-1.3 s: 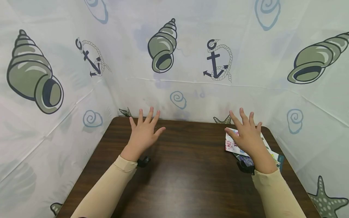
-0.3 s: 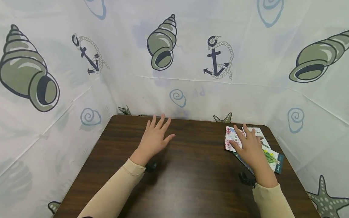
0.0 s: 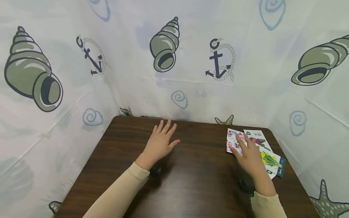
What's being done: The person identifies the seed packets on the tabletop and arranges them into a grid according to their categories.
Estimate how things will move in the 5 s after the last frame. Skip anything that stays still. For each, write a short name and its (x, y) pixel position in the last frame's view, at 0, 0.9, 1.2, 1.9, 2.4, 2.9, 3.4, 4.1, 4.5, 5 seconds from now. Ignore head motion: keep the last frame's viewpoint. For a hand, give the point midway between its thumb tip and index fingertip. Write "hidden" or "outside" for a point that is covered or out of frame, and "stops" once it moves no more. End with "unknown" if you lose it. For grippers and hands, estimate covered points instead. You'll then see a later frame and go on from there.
pink blossom seed packet: (236, 140) (236, 140) (236, 140) (236, 140) (235, 141) (231, 142) (228, 144) (216, 150) (211, 151) (202, 151)
left hand: (174, 132) (192, 139) (203, 141) (220, 152) (220, 152) (219, 154) (217, 156) (213, 157) (210, 159) (202, 158)
right hand: (229, 141) (233, 149) (232, 149) (228, 153) (223, 155) (221, 155) (230, 153) (214, 159) (210, 162) (200, 160)

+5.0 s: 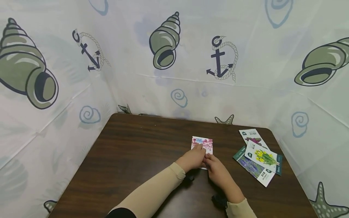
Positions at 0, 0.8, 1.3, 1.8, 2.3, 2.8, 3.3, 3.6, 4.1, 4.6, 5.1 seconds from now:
pink blossom seed packet: (202, 152) (189, 145) (181, 139) (176, 135) stops
left hand: (201, 159) (188, 153) (180, 145) (177, 138) stops
right hand: (199, 161) (185, 156) (179, 148) (175, 145) (172, 142) (174, 142) (187, 136) (190, 142) (212, 151) (247, 153) (273, 163)

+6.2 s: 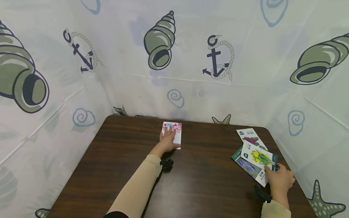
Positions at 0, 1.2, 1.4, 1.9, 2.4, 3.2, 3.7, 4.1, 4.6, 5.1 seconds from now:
yellow flower seed packet: (259, 156) (251, 151) (241, 148) (228, 147) (222, 147) (213, 147) (210, 147) (206, 148) (204, 146) (198, 139)
right hand: (268, 166) (259, 156) (248, 154) (229, 157) (219, 162) (209, 163) (206, 164) (200, 166) (198, 162) (193, 153)

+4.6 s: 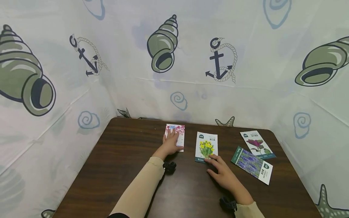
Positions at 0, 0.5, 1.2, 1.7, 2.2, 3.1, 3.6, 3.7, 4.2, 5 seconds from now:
yellow flower seed packet: (207, 148) (201, 141) stops
right hand: (201, 164) (197, 155) (198, 153) (198, 153) (200, 152) (219, 154) (239, 158) (240, 157) (247, 160) (241, 165)

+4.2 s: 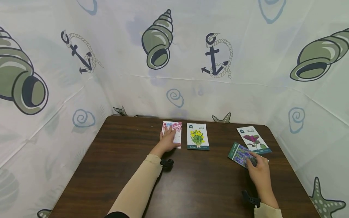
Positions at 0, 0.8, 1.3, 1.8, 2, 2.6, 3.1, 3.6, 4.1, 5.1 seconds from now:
lavender seed packet: (248, 159) (245, 162) (237, 164) (230, 165) (227, 167) (220, 172) (211, 175) (202, 177) (193, 177) (177, 176)
right hand: (244, 156) (238, 160) (233, 161) (228, 161) (225, 163) (217, 166) (206, 170) (197, 173) (188, 175) (175, 179)

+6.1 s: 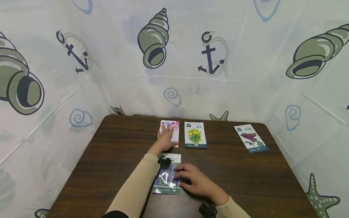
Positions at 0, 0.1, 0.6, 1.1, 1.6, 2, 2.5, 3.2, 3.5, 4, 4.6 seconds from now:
purple leaf seed packet: (251, 138) (251, 138) (251, 138) (251, 138) (251, 138) (251, 138) (250, 138) (247, 142) (247, 143) (245, 145) (239, 149)
right hand: (172, 181) (172, 181) (174, 177) (188, 162) (222, 143) (251, 141) (249, 143) (243, 147) (241, 148) (237, 149) (231, 149)

